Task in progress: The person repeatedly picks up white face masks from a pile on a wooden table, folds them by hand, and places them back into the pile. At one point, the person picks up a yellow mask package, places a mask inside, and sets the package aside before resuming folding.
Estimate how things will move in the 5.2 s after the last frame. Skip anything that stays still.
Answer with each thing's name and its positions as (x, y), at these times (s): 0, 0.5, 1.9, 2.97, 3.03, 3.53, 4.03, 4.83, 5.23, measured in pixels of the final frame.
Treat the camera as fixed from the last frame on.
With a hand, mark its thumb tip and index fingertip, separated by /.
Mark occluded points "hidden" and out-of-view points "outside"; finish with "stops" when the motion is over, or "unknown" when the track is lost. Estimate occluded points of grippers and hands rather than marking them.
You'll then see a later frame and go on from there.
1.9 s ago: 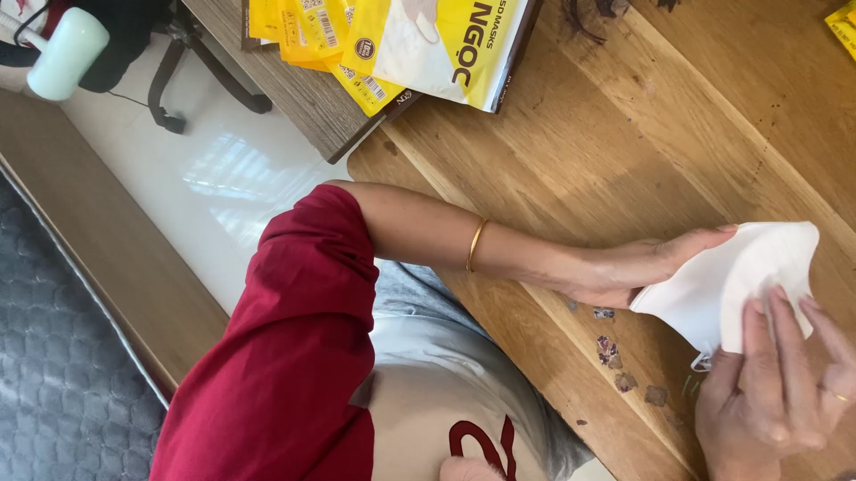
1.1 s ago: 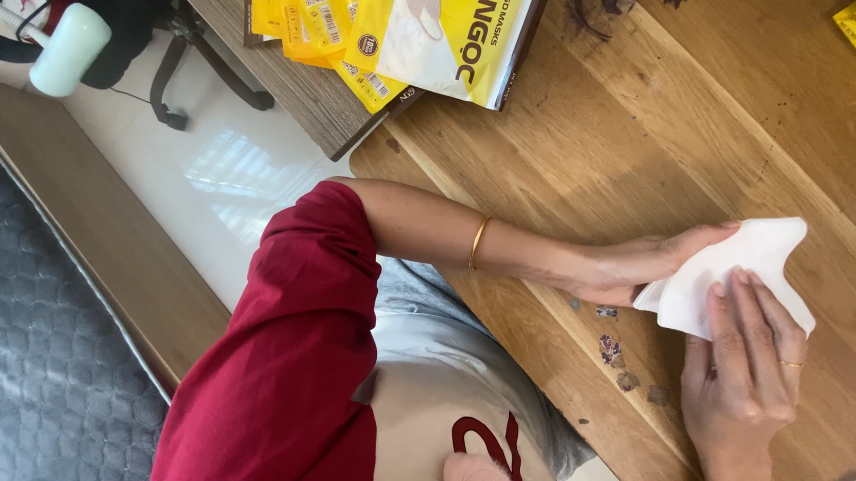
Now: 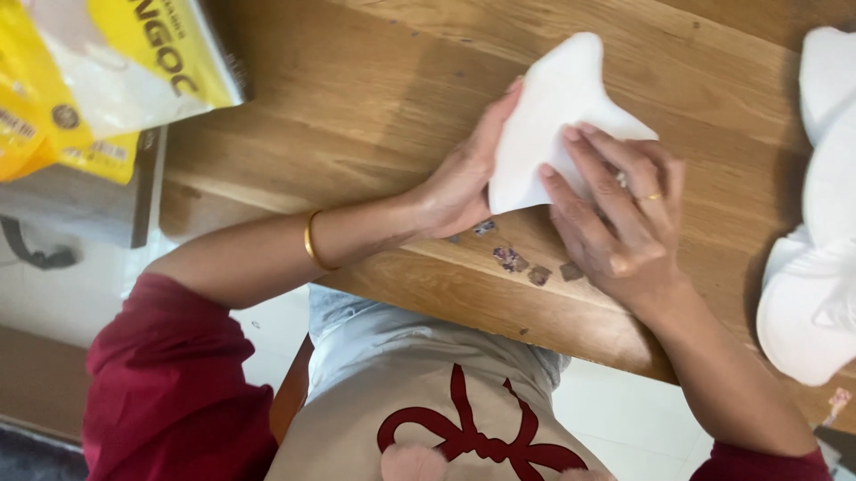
stack of white face masks: (562, 127) (566, 133) (569, 135) (593, 175) (592, 175) (564, 137) (571, 134) (545, 135) (559, 122)
white face mask: (836, 180) (836, 180) outside (843, 169) (842, 168) outside outside (579, 129) (561, 122)
left hand: (519, 90)/(573, 93) (526, 92)/(584, 103) (542, 100)/(584, 110) (576, 202)/(620, 137) (576, 203)/(621, 137) (525, 97)/(581, 117) (533, 81)/(601, 104) (531, 83)/(593, 105) (525, 85)/(591, 100)
right hand: (550, 175)/(549, 168) (525, 205)/(557, 161) (777, 153)/outside (836, 207)/(853, 152) (837, 222)/outside outside outside (581, 162)/(571, 147) (514, 202)/(552, 164)

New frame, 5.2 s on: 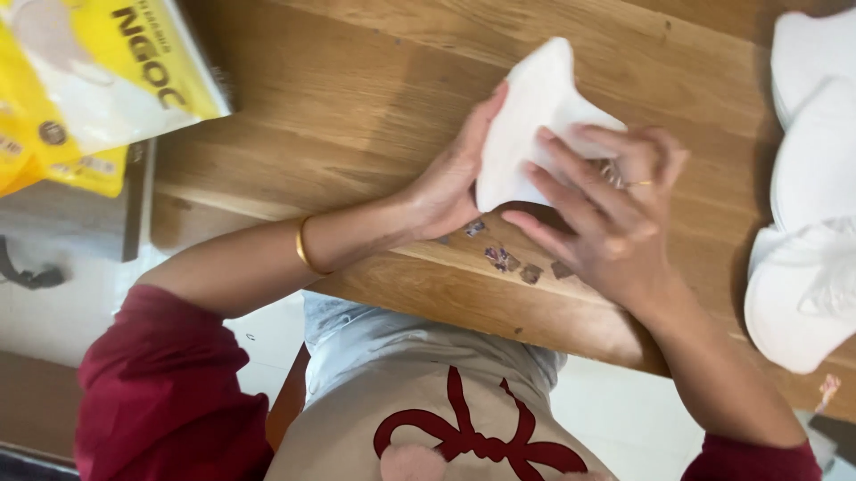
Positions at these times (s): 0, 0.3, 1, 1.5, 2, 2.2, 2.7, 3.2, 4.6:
stack of white face masks: (538, 127) (539, 135) (546, 133) (541, 138) (560, 138) (563, 137) (561, 138) (559, 141) (547, 137)
white face mask: (819, 160) (819, 160) (819, 160) (819, 160) (819, 160) (819, 160) (843, 143) (835, 155) (641, 119)
left hand: (502, 92)/(568, 104) (511, 94)/(570, 100) (546, 164)/(563, 137) (535, 137)/(553, 117) (558, 111)/(585, 82) (561, 112)/(589, 80) (559, 117)/(593, 85) (559, 118)/(590, 86) (513, 84)/(588, 113)
right hand: (498, 206)/(533, 168) (508, 209)/(558, 155) (506, 203)/(562, 154) (517, 214)/(585, 125) (726, 110)/(851, 59) (773, 127)/outside (787, 131)/outside (817, 172)/outside (668, 152)/(662, 141)

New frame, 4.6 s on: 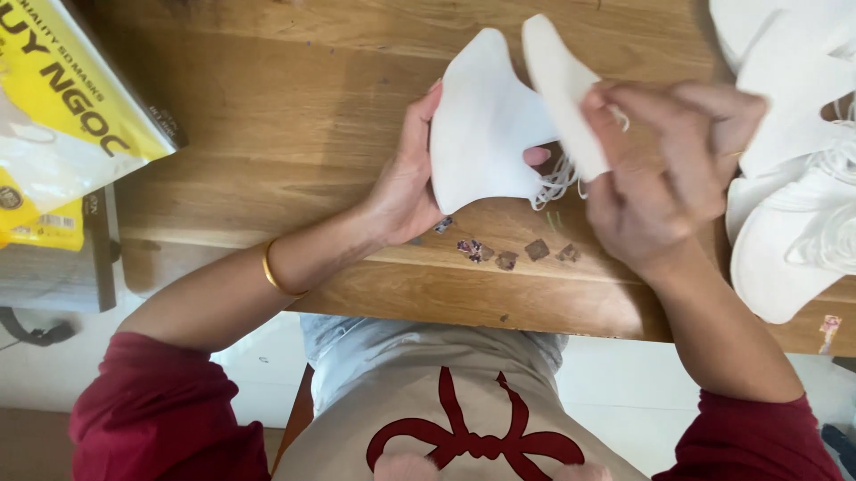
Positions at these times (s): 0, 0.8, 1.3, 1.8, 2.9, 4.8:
white face mask: (568, 96) (460, 127) (448, 128) hidden hidden hidden
left hand: (439, 80)/(525, 96) (438, 89)/(498, 87) (439, 86)/(501, 80) (451, 89)/(517, 98) (449, 120)/(481, 116) (471, 112)/(515, 117)
right hand: (601, 125)/(592, 115) (469, 185)/(471, 150) (457, 206)/(471, 147) (456, 207)/(480, 124) unknown

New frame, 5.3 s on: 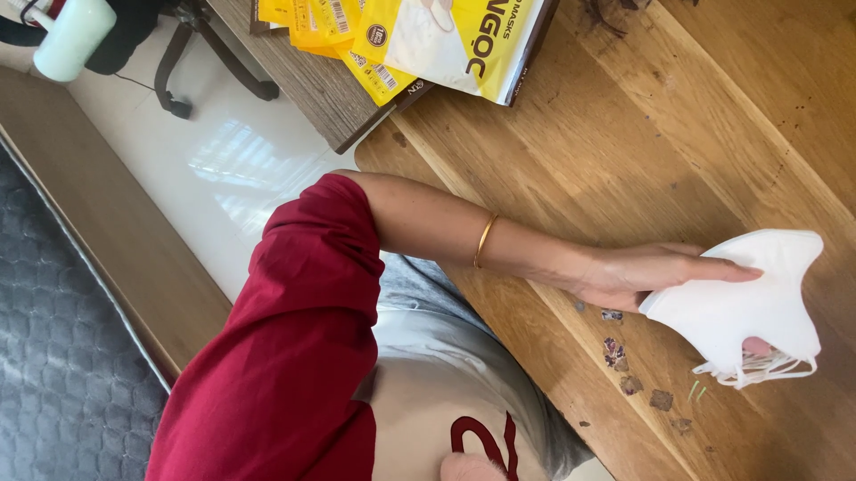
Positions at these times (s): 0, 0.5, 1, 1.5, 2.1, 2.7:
stack of white face masks: (742, 301) (731, 304) (705, 297) (726, 285) (730, 308) (722, 303)
white face mask: hidden (801, 296) (767, 286) (748, 283) hidden hidden
left hand: (756, 276)/(771, 301) (768, 254)/(786, 310) (767, 249)/(787, 300) (771, 256)/(779, 299) (773, 285)/(775, 320) (772, 247)/(778, 303)

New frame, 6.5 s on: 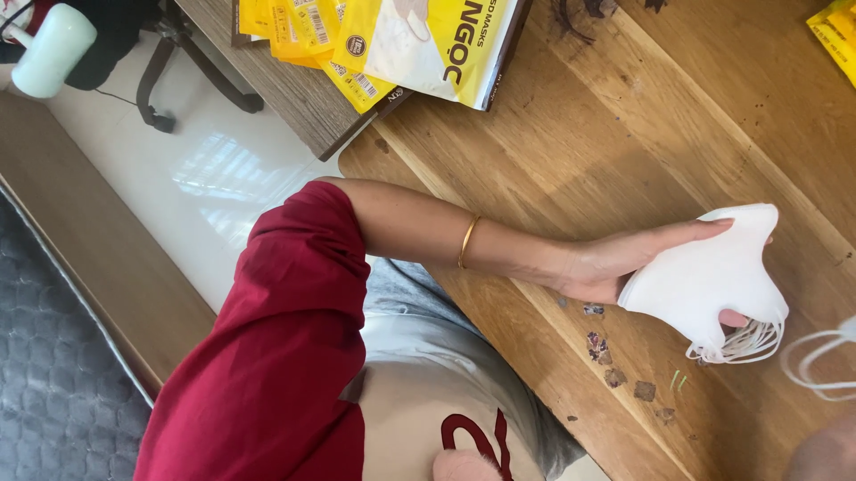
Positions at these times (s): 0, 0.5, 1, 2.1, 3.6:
stack of white face masks: (709, 281) (690, 286) (705, 281) (710, 282) (697, 295)
white face mask: hidden (753, 281) (725, 281) (720, 282) hidden
left hand: (726, 226)/(751, 271) (733, 231)/(754, 278) (738, 247)/(749, 293) (735, 262)/(751, 288) (732, 232)/(750, 289)

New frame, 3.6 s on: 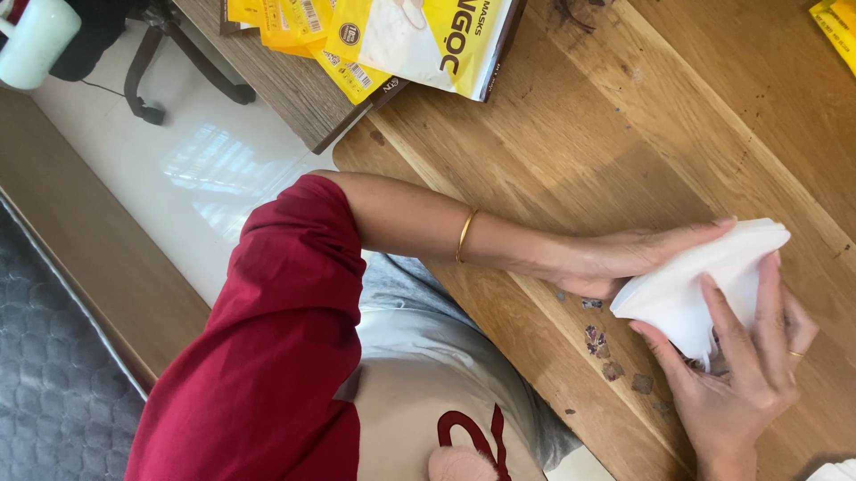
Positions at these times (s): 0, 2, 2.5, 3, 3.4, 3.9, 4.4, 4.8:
stack of white face masks: (695, 287) (739, 292) (728, 292) (727, 295) (740, 295) (709, 278) (743, 284) (735, 281)
white face mask: hidden hidden outside outside outside (772, 305) (754, 292) (737, 283)
left hand: (732, 223)/(748, 281) (759, 294)/(770, 273) (741, 282)/(752, 274) (739, 287)/(749, 276) (761, 240)/(761, 279) (733, 230)/(750, 269) (732, 225)/(763, 280) (728, 222)/(761, 263)

